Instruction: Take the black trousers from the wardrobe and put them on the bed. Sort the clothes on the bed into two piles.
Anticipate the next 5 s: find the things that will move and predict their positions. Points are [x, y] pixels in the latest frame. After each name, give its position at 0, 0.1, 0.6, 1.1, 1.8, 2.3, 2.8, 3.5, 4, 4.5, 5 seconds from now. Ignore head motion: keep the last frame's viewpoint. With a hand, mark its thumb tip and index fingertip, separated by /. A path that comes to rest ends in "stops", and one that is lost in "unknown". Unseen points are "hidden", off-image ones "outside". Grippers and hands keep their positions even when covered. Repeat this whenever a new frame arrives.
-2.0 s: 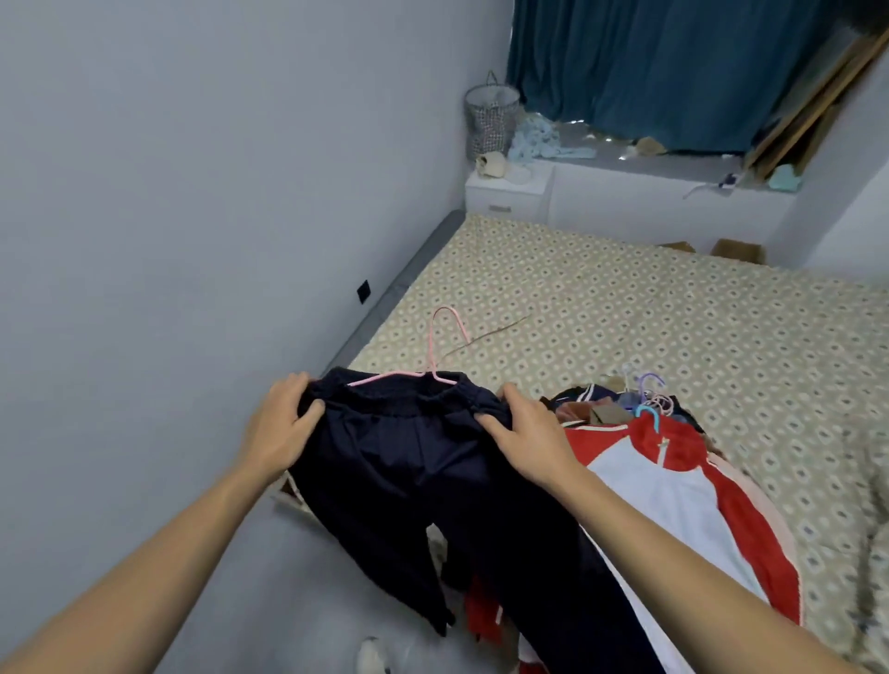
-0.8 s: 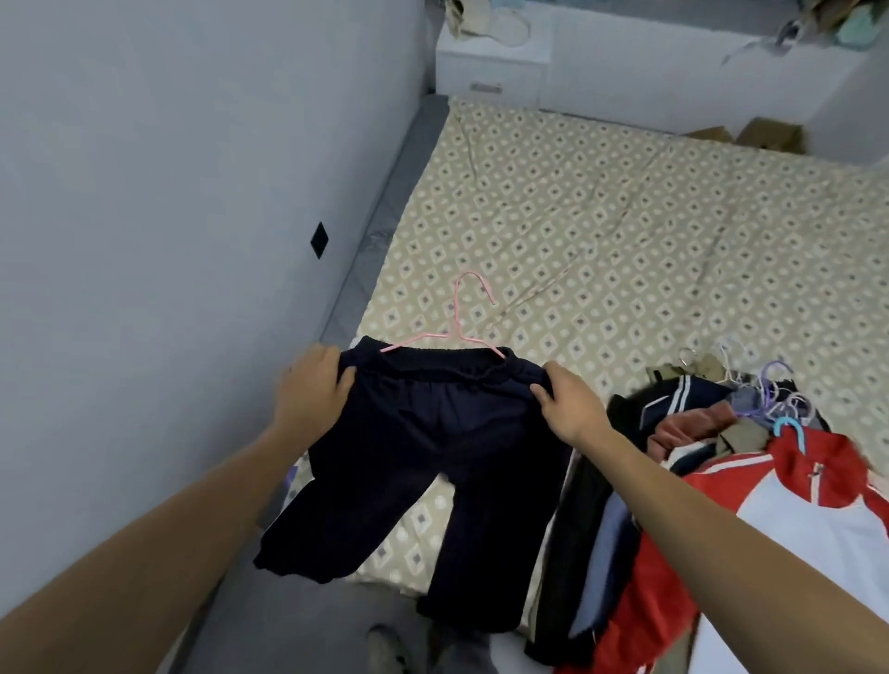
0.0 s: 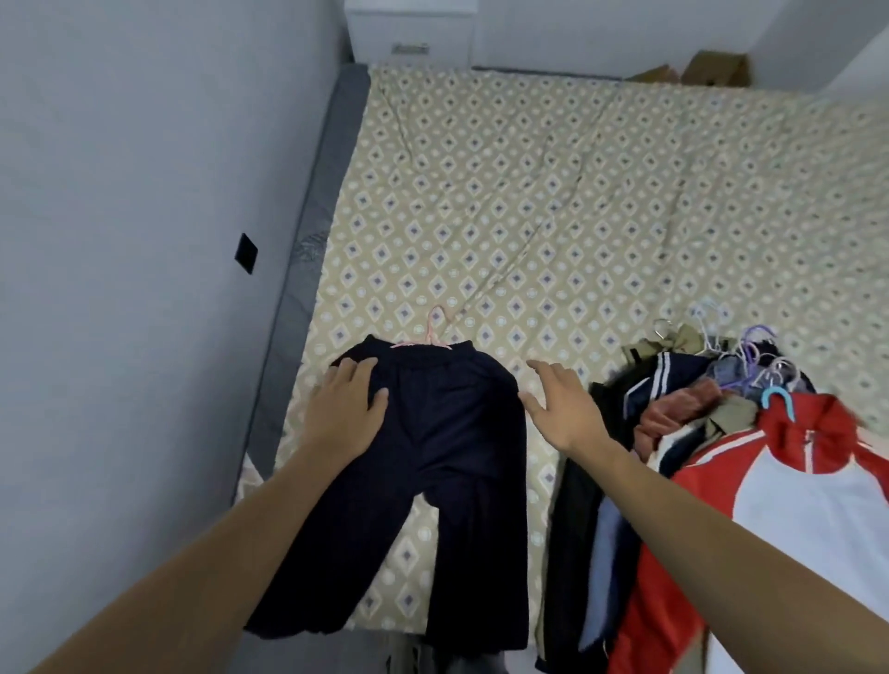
red and white track jacket: [799, 535] [799, 535] [799, 535] [799, 535] [827, 592] outside outside outside outside outside outside
left hand: [382, 389]/[369, 361] [405, 400]/[392, 367] [586, 507]/[575, 446] [792, 492]/[756, 455] [768, 464]/[739, 448] outside outside unknown
right hand: [523, 390]/[532, 365] [538, 413]/[550, 383] [750, 569]/[765, 521] outside outside outside outside unknown

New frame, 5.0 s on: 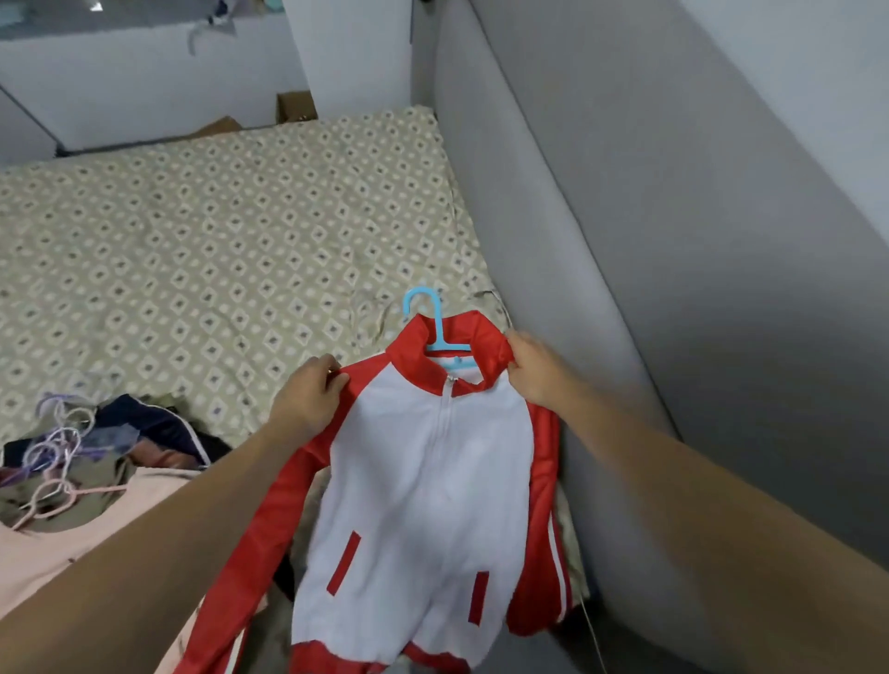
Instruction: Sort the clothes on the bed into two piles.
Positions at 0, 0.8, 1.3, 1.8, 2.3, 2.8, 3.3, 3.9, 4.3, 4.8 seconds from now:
red and white track jacket: [424, 500] [397, 387] stops
pink cartoon T-shirt: [62, 549] [62, 549] [62, 549] [62, 549] [113, 650] outside outside outside outside [444, 589]
left hand: [341, 375]/[336, 378] [281, 411]/[262, 392] outside outside outside outside outside outside outside [331, 490]/[312, 502]
right hand: [522, 367]/[508, 353] [404, 387]/[406, 354] [165, 493]/[173, 448] [127, 516]/[142, 470] [132, 519]/[133, 488] [49, 527]/[59, 533] outside outside outside [541, 481]/[559, 490]

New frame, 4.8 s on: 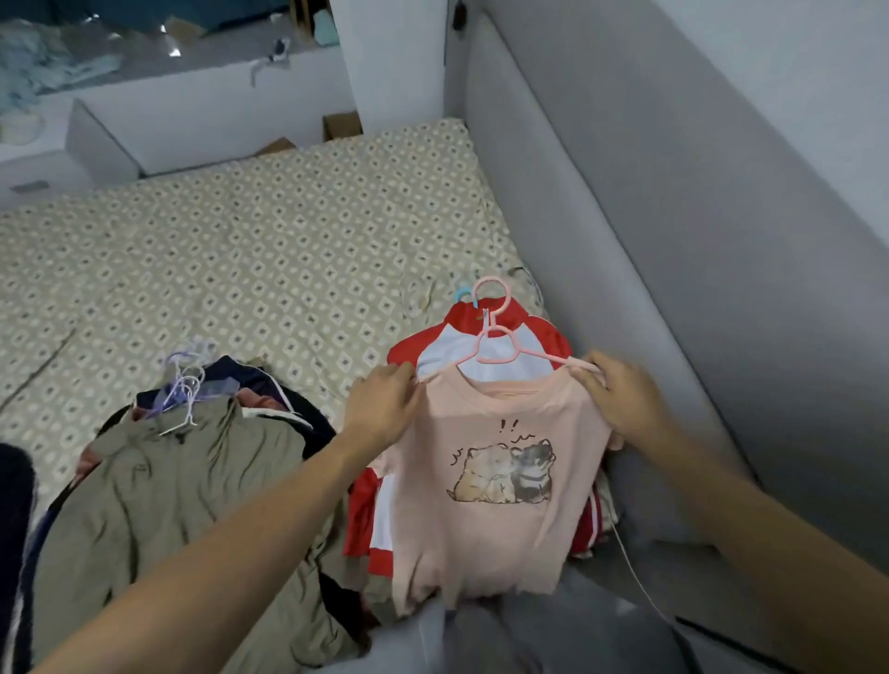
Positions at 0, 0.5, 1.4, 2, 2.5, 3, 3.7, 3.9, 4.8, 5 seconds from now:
pink cartoon T-shirt: [497, 475] [496, 435] [494, 419] stops
olive zip jacket: [167, 514] [167, 514] [167, 514] [222, 546] [228, 552] [194, 555] outside outside [525, 628] [530, 519]
left hand: [416, 383]/[403, 392] [424, 358]/[424, 342] [153, 476]/[144, 461] [107, 479]/[97, 478] [123, 488]/[119, 469] [84, 471]/[71, 458] outside outside [404, 599]/[368, 620] [428, 432]/[408, 449]
right hand: [571, 372]/[586, 380] [545, 337]/[551, 332] [264, 426]/[270, 406] [222, 441]/[245, 428] [223, 450]/[235, 448] [183, 442]/[184, 441] [185, 604]/[245, 593] outside [634, 598]/[689, 648] [590, 422]/[625, 440]

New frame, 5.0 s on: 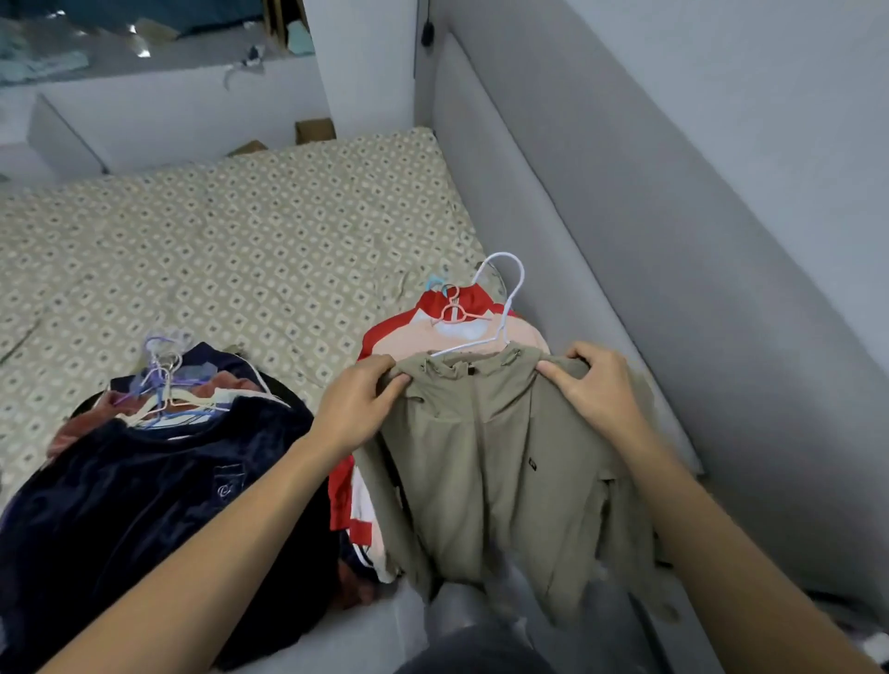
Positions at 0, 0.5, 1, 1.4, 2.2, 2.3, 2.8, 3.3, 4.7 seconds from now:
olive zip jacket: [493, 466] [465, 405] [479, 398] stops
navy velvet top: [146, 521] [146, 521] [146, 521] [146, 521] [182, 516] [177, 521] [147, 556] [180, 658] [460, 439]
left hand: [404, 376]/[387, 390] [402, 311]/[397, 305] [296, 367]/[286, 351] [123, 448]/[107, 431] [93, 451]/[87, 452] [86, 455]/[83, 455] outside outside [399, 330]/[385, 339]
right hand: [539, 362]/[566, 375] [501, 300]/[508, 300] [358, 347]/[360, 329] [232, 421]/[246, 397] [235, 429]/[247, 414] [228, 431]/[237, 419] [187, 442]/[204, 432] [214, 589]/[243, 573] [522, 309]/[545, 311]

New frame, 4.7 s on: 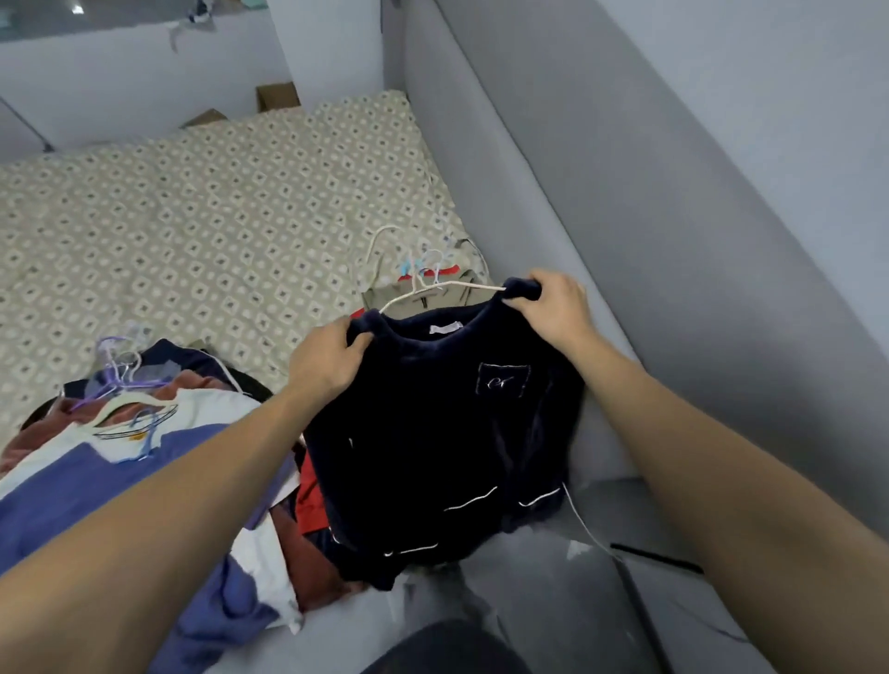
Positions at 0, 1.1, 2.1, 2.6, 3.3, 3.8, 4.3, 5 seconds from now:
navy velvet top: [444, 431] [499, 392] stops
blue floral top: [104, 514] [104, 514] [175, 554] [104, 569] outside [365, 603] [409, 490] [440, 406]
left hand: [368, 330]/[353, 340] [150, 412]/[134, 396] [60, 495]/[56, 503] outside outside [209, 573]/[166, 587] [329, 410]/[312, 425] [381, 308]/[378, 298]
right hand: [503, 301]/[528, 304] [216, 388]/[226, 363] [178, 470]/[189, 459] [128, 458]/[123, 450] [176, 603]/[195, 621] [487, 517]/[490, 525] [522, 388]/[525, 400] [494, 298]/[493, 282]

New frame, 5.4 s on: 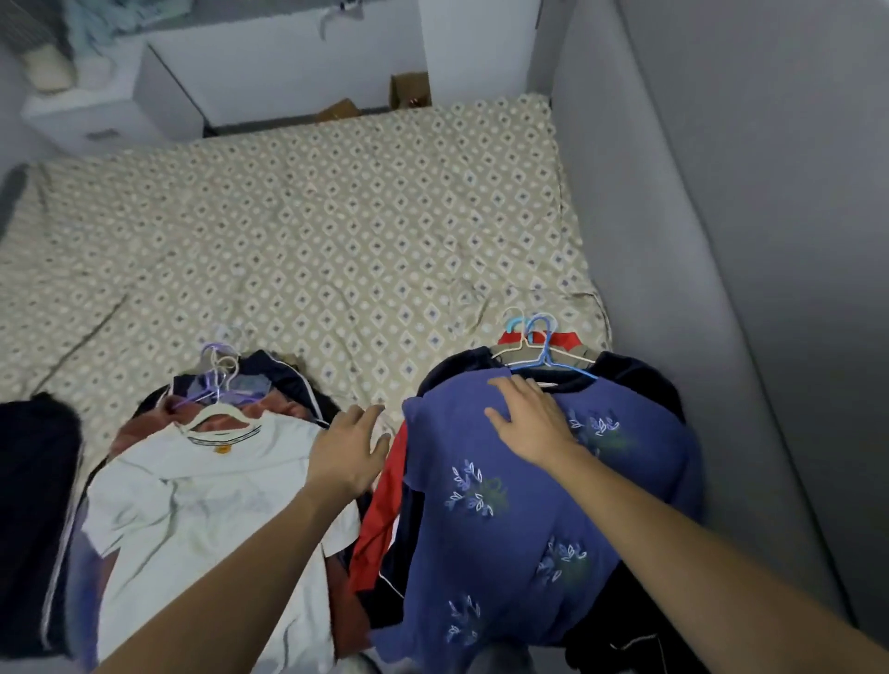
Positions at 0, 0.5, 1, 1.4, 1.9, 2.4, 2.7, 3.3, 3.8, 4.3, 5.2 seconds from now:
white lettered T-shirt: [208, 542] [208, 542] [215, 543] [218, 545] [130, 585] outside outside outside outside [564, 533] [502, 499]
left hand: [384, 437]/[379, 413] [165, 520]/[168, 496] [143, 448]/[140, 432] [156, 456]/[153, 447] [48, 495]/[49, 504] outside outside outside outside [495, 370]/[488, 369] [220, 492]/[208, 471]
right hand: [489, 408]/[494, 382] [277, 481]/[287, 449] [262, 441]/[272, 415] [260, 444]/[269, 438] [203, 474]/[214, 483] outside outside outside outside [664, 382]/[670, 394] [316, 443]/[329, 410]

